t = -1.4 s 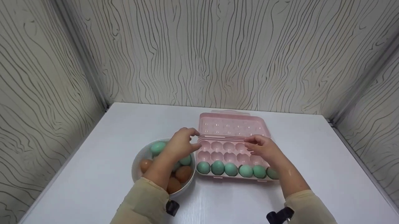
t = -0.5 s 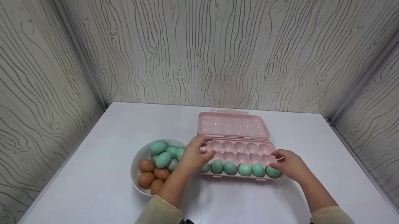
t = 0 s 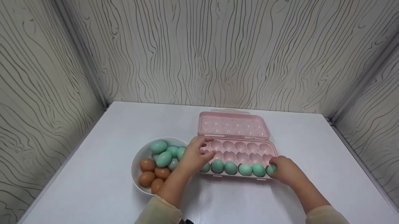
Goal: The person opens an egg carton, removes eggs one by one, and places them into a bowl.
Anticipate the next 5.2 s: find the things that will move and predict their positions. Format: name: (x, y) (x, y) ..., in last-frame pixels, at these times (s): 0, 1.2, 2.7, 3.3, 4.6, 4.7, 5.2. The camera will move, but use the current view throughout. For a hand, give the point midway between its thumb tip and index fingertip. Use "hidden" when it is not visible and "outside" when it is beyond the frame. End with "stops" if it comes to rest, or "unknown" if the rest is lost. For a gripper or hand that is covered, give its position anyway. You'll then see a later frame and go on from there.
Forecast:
green egg: (272, 170) (257, 154) (212, 148) (172, 133) hidden hidden hidden
left hand: (220, 150) (229, 158) (221, 152) (180, 138) (158, 154) stops
right hand: (274, 175) (259, 158) (235, 154) (238, 154) stops

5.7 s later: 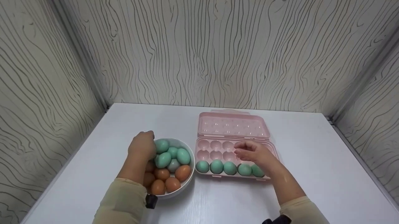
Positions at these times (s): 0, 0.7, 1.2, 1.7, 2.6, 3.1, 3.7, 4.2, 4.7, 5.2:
green egg: (257, 171) (257, 171) (257, 171) (257, 171) (257, 168) (259, 164) (252, 155) (237, 152) (226, 155) (223, 156)
left hand: (159, 148) (187, 139) (200, 142) (206, 147) (206, 149) (207, 148) (209, 147) (220, 152) (232, 160) (231, 161)
right hand: (240, 155) (253, 152) (258, 159) (258, 173) (258, 175) (261, 168) (255, 158) (241, 154) (231, 157) (227, 158)

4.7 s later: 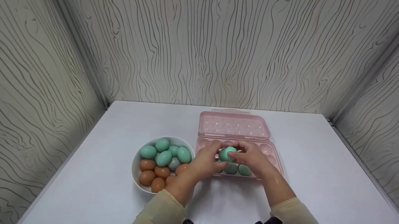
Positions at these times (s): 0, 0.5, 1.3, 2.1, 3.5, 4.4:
green egg: (228, 154) (224, 155) (199, 144) (180, 155) (171, 169) (170, 167)
left hand: (233, 159) (232, 160) (208, 150) (186, 163) (186, 168) (196, 158)
right hand: (231, 156) (228, 157) (234, 154) (238, 154) (239, 155) (243, 155)

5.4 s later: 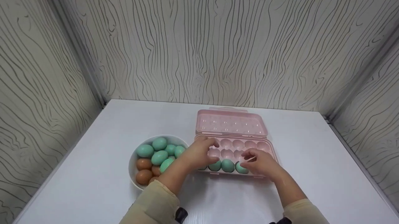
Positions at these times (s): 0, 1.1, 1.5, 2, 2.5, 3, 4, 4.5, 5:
pale green egg: (242, 167) (242, 167) (241, 166) (242, 164) (235, 155) (226, 152) (198, 146) (178, 144) (174, 144)
left hand: (223, 158) (226, 165) (226, 164) (226, 164) (228, 163) (232, 158) (205, 152) (184, 151) (179, 146)
right hand: (245, 166) (248, 167) (244, 172) (244, 169) (239, 158) (230, 154) (229, 153) (232, 152) (234, 152)

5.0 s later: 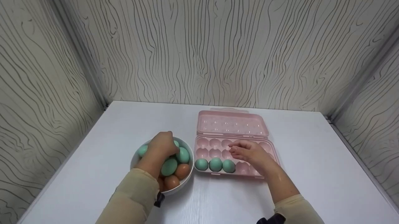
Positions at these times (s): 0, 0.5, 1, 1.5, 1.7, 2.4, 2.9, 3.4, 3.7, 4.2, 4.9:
green egg: (229, 166) (229, 166) (229, 166) (229, 166) (229, 166) (229, 166) (227, 164) (228, 162) (228, 159) (222, 152) (219, 150)
left hand: (180, 147) (181, 146) (187, 143) (204, 144) (209, 147) (216, 157) (216, 157) (216, 156) (218, 157) (227, 155) (226, 152)
right hand: (235, 153) (236, 154) (237, 152) (236, 154) (233, 158) (230, 170) (229, 170) (230, 168) (232, 164) (226, 154) (222, 153)

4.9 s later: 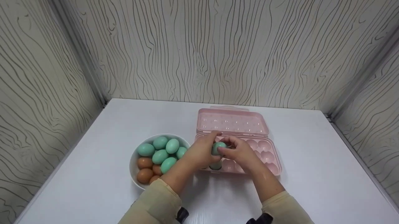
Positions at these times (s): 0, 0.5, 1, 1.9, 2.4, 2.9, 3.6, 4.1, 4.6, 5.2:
green egg: (219, 149) (201, 141) (170, 134) (151, 155) (149, 160) (146, 166) (144, 164) stops
left hand: (227, 150) (209, 147) (179, 142) (158, 159) (162, 154) (157, 157) (185, 147) (209, 154) (214, 160) (216, 160)
right hand: (222, 151) (224, 151) (227, 151) (231, 152) (230, 153) (231, 153) (231, 149) (228, 152) (220, 164) (218, 167)

